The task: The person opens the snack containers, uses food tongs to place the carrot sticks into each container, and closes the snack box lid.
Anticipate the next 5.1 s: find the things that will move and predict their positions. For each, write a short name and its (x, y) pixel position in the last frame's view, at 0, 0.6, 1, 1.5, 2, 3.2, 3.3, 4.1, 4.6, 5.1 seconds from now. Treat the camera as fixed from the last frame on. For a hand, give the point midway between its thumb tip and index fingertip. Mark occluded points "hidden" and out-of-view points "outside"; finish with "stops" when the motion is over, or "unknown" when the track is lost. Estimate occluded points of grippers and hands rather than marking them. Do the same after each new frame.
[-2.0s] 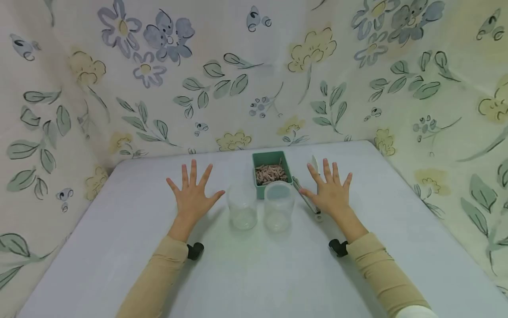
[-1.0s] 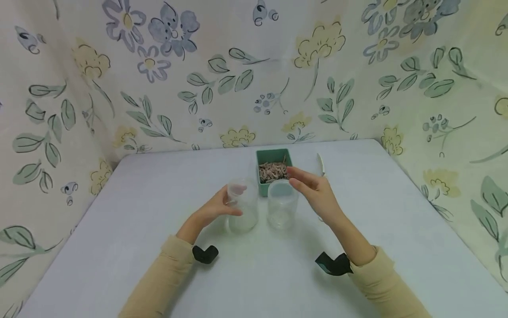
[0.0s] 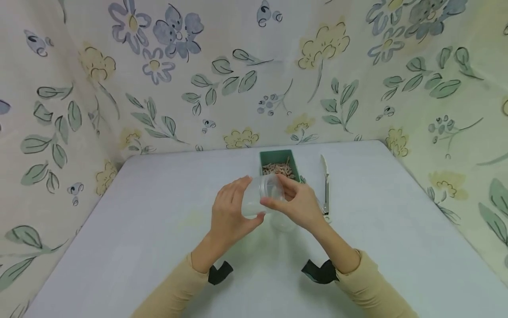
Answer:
clear plastic jar: (252, 198) (255, 226) (258, 248) (263, 206) (263, 234) (251, 199) (250, 198) (249, 199) (248, 199) (254, 194)
clear round lid: (271, 190) (274, 216) (269, 223) (274, 191) (271, 209) (242, 257) (241, 258) (245, 251) stops
clear plastic jar: (284, 219) (284, 219) (284, 219) (284, 219) (284, 219) (284, 219) (284, 219) (284, 219) (283, 207) (293, 218)
clear round lid: (287, 190) (287, 190) (287, 190) (287, 190) (287, 190) (287, 190) (287, 190) (287, 190) (285, 190) (297, 196)
left hand: (257, 197) (261, 223) (264, 232) (265, 203) (266, 226) (248, 198) (248, 198) (248, 198) (250, 199) (234, 188)
right hand: (269, 188) (265, 216) (266, 219) (271, 190) (269, 206) (239, 261) (237, 260) (258, 203) (278, 191) (289, 196)

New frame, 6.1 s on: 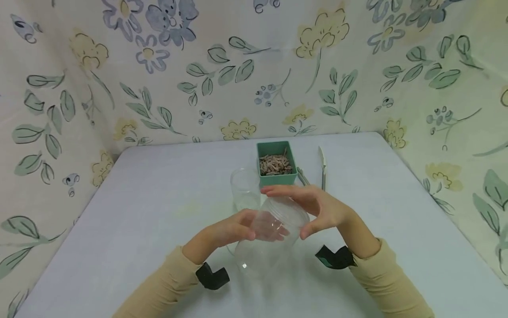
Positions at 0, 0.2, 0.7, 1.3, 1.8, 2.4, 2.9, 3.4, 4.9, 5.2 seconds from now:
clear plastic jar: (268, 243) (267, 215) (256, 197) (256, 197) (259, 228) (256, 253) (275, 225) (291, 195) (285, 193) (285, 193)
clear round lid: (286, 215) (279, 189) (276, 185) (275, 186) (278, 208) (278, 227) (312, 186) (314, 196) (294, 235) (293, 235)
left hand: (271, 229) (267, 211) (257, 197) (256, 199) (259, 224) (260, 242) (279, 218) (288, 194) (272, 210) (250, 218)
right hand: (283, 213) (283, 187) (276, 176) (274, 185) (273, 208) (277, 228) (309, 183) (309, 199) (297, 235) (322, 192)

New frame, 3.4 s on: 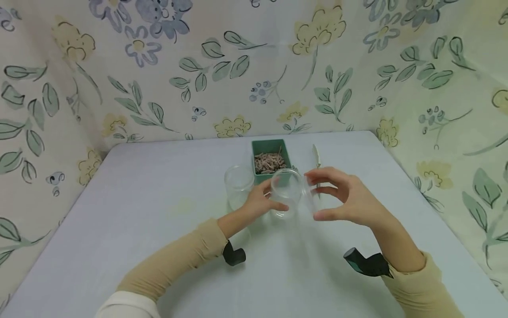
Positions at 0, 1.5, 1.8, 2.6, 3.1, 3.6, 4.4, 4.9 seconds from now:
clear plastic jar: (240, 187) (240, 187) (240, 187) (240, 191) (241, 189) (226, 180) (220, 188) (225, 184)
clear round lid: (311, 195) (289, 234) stops
white-tipped metal tongs: (314, 178) (314, 178) (314, 178) (313, 182) (314, 179) (326, 160) (307, 155) (294, 156)
left hand: (284, 193) (268, 210) (246, 218) (234, 192) (243, 190) (222, 176) (218, 183) (222, 181)
right hand: (307, 199) (293, 235) (319, 191) (312, 174) (315, 176) (329, 170) (315, 159) (299, 156)

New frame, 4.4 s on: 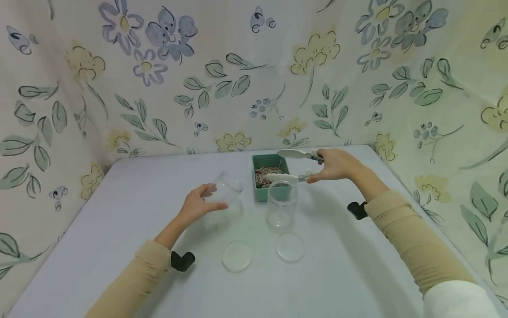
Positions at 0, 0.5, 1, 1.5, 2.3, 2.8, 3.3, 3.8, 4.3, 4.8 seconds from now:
clear plastic jar: (221, 200) (227, 196) (229, 196) (228, 198) (227, 197) (227, 196) (226, 194) (227, 192) (229, 190) (230, 187)
white-tipped metal tongs: (306, 167) (293, 168) (286, 170) (286, 172) (285, 173) (286, 173) (286, 173) (288, 172) (292, 169) (292, 169)
right hand: (313, 171) (298, 168) (288, 169) (291, 175) (293, 177) (293, 176) (293, 175) (295, 176) (299, 175) (299, 173)

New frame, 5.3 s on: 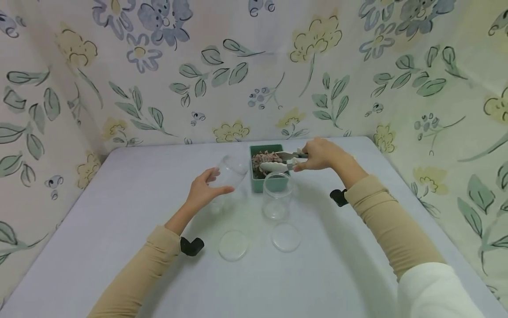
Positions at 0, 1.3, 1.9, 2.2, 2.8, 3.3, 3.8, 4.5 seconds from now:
clear plastic jar: (225, 180) (232, 160) (238, 161) (238, 161) (236, 166) (233, 172) (232, 179) (225, 181)
white-tipped metal tongs: (292, 161) (297, 152) (296, 152) (293, 148) (286, 142) (265, 137) (250, 140) (275, 130)
bunch of pinkish-brown snack sticks: (268, 160) (267, 150) (264, 152) (262, 152) (255, 155) (247, 158) (231, 179) (225, 181)
left hand: (224, 178) (229, 161) (238, 161) (236, 160) (233, 163) (231, 170) (231, 180) (223, 181)
right hand: (300, 166) (307, 159) (304, 157) (300, 150) (287, 142) (272, 138) (259, 139) (280, 134)

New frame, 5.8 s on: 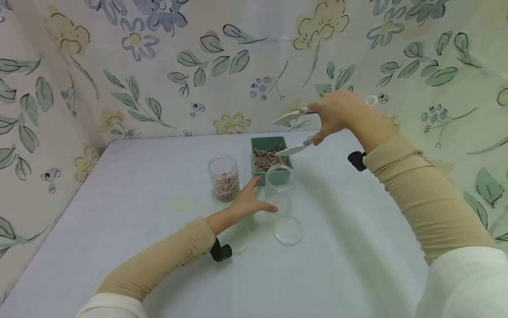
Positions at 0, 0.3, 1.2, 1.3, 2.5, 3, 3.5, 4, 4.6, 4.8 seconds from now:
clear plastic jar: (279, 189) (280, 190) (270, 191) (270, 191) (259, 200) (259, 200) (260, 200) (261, 198) stops
white-tipped metal tongs: (308, 126) (297, 136) (288, 143) (291, 143) (288, 149) (289, 152) (290, 153) (294, 147) (301, 135) (303, 134)
bunch of pinkish-brown snack sticks: hidden hidden hidden hidden (269, 159) (270, 158) (270, 157) (273, 151) (273, 140) (274, 139)
left hand: (269, 191) (275, 189) (269, 187) (269, 186) (259, 189) (257, 189) (259, 189) (260, 188) stops
right hand: (312, 126) (302, 136) (294, 145) (295, 143) (291, 149) (294, 157) (295, 158) (301, 149) (308, 140) (312, 140)

